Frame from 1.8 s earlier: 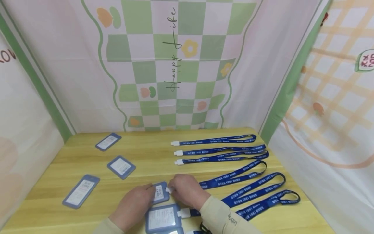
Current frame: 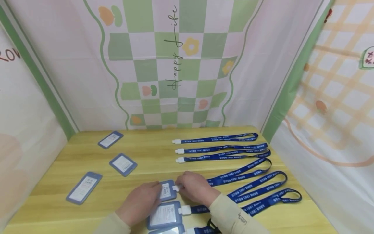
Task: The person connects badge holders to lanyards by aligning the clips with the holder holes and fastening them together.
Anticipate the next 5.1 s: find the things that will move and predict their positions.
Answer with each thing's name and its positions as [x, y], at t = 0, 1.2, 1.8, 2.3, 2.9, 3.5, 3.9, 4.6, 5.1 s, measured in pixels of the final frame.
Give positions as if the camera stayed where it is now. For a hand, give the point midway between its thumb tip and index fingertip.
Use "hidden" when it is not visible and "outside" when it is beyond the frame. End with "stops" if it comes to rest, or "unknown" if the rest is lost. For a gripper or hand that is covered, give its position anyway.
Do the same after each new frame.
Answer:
right hand: [184, 189] [186, 192] [185, 192] [184, 189] [189, 175] [189, 162] [189, 160] [190, 166] [190, 168]

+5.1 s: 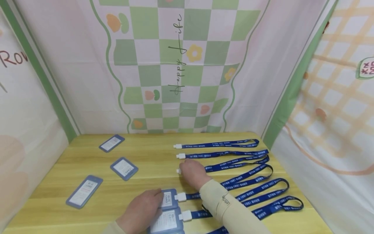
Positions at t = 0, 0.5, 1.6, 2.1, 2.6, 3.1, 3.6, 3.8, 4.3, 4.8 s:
left hand: [171, 201] [171, 201] [170, 200] [170, 201] [176, 204] [178, 207] [177, 205] [173, 200] [155, 180] [140, 169]
right hand: [192, 172] [189, 175] [186, 178] stops

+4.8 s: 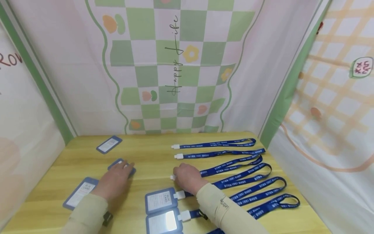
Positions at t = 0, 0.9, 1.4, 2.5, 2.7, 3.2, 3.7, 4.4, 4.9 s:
blue badge holder: [122, 169] [121, 169] [125, 171] [137, 175] [137, 175] [138, 175] [141, 176] [146, 178] [149, 179]
left hand: [138, 170] [139, 173] [140, 176] [152, 180] [151, 179] [150, 177] [151, 178] [156, 181] [157, 182]

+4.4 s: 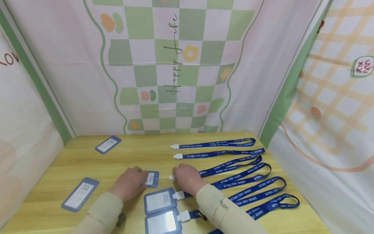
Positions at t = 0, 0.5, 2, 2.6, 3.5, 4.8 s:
blue badge holder: [145, 178] [148, 179] [153, 180] stops

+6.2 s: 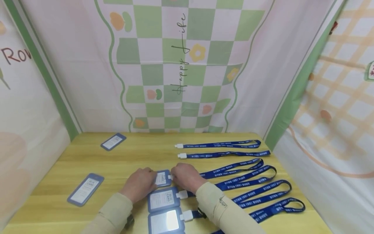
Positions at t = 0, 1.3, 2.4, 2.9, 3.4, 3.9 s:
right hand: [180, 179] [184, 179] [184, 179] [185, 172] [189, 161] [188, 156]

